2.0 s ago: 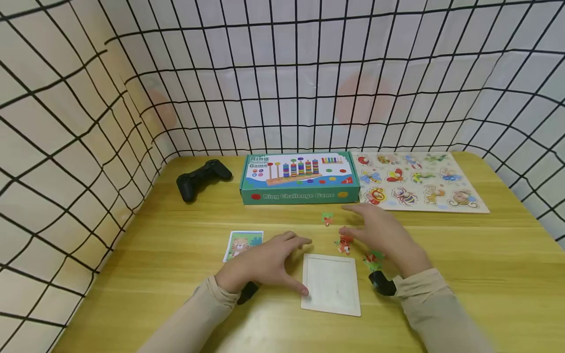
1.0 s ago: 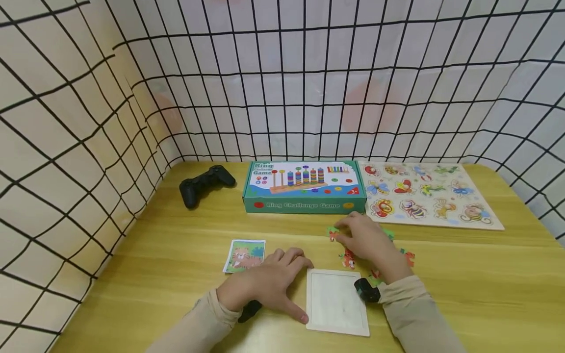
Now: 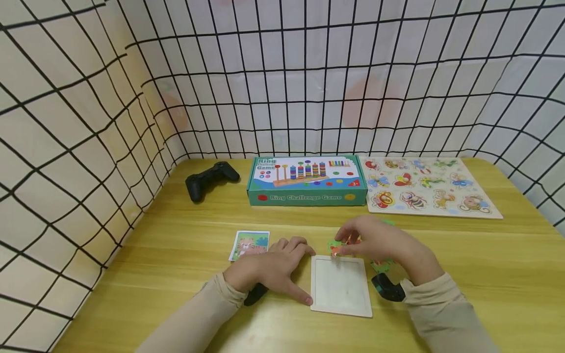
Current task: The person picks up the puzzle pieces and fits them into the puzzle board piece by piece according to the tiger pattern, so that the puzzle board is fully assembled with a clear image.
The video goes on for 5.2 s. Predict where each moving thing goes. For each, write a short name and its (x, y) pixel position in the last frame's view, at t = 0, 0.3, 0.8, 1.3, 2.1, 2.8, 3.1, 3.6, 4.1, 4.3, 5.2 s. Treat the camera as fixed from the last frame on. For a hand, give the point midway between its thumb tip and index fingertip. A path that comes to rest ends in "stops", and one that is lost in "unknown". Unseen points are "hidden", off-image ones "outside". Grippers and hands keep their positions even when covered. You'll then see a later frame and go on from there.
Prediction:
green corner puzzle piece with tiger ear: (336, 248) (333, 258) (327, 268) stops
right hand: (340, 249) (339, 259) (334, 267) (332, 268) (332, 264) (360, 240) (356, 238) stops

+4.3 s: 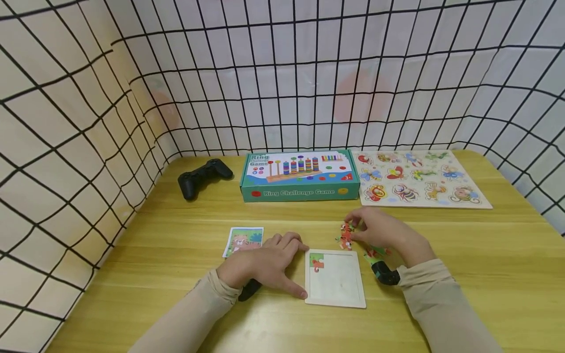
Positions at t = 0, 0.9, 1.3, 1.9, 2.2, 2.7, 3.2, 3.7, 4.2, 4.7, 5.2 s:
right hand: (349, 231) (349, 233) (347, 240) (369, 224) (380, 225) (383, 221) (383, 219) (383, 221) (380, 224) (369, 229) (371, 227)

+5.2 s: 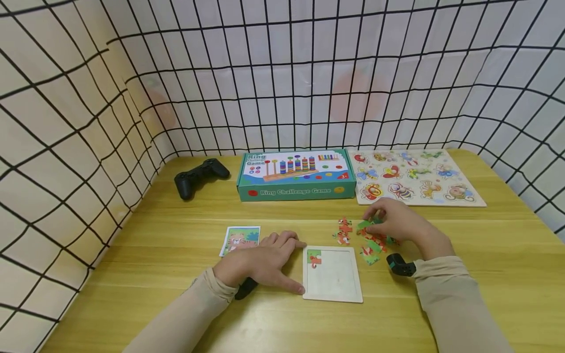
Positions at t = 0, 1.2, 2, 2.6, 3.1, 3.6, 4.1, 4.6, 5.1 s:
green and orange edge puzzle piece: (365, 227) (343, 243) (328, 258) stops
right hand: (367, 225) (350, 238) (334, 254) (331, 261) (328, 258) (350, 238) (363, 226) (353, 226) (344, 236)

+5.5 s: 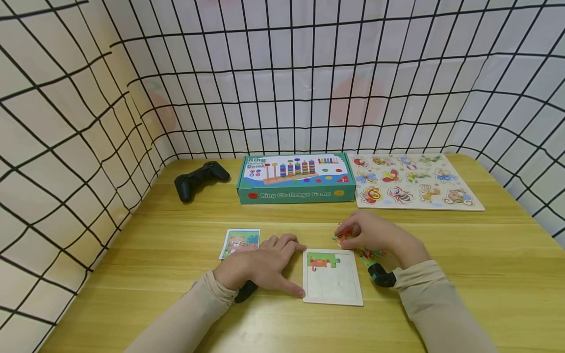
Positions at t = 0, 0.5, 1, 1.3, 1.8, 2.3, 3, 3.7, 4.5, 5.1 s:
tiger face puzzle piece: (343, 238) (342, 237) (340, 236) (339, 232) (338, 234) (339, 230) (333, 242) (320, 266) (319, 269) (316, 270)
right hand: (340, 241) (343, 238) (341, 236) (339, 232) (343, 227) (342, 226) (338, 239) (326, 262) (325, 272) (322, 271)

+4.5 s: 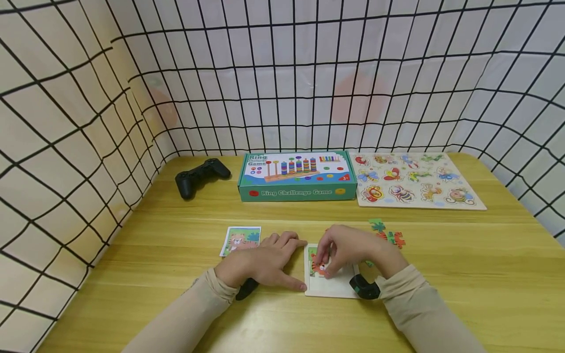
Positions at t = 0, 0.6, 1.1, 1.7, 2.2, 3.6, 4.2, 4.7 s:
right hand: (326, 270) (323, 269) (323, 268) (321, 267) (317, 270) (323, 265) (365, 233) (382, 231)

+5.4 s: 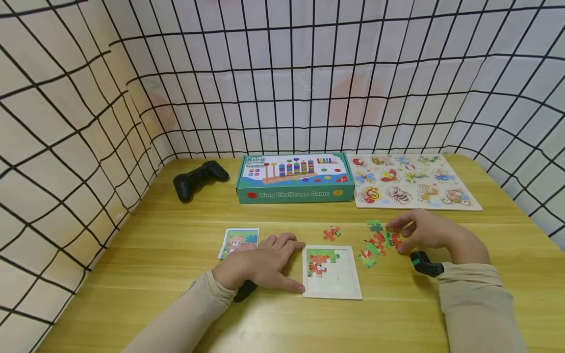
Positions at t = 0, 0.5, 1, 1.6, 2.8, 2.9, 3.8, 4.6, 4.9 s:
green corner puzzle piece with teal foliage: (375, 227) (375, 227) (375, 226) (374, 223) (345, 253) stops
right hand: (395, 239) (391, 239) (376, 225) (375, 225) (351, 246) (349, 248) (345, 255) (344, 258) (342, 259)

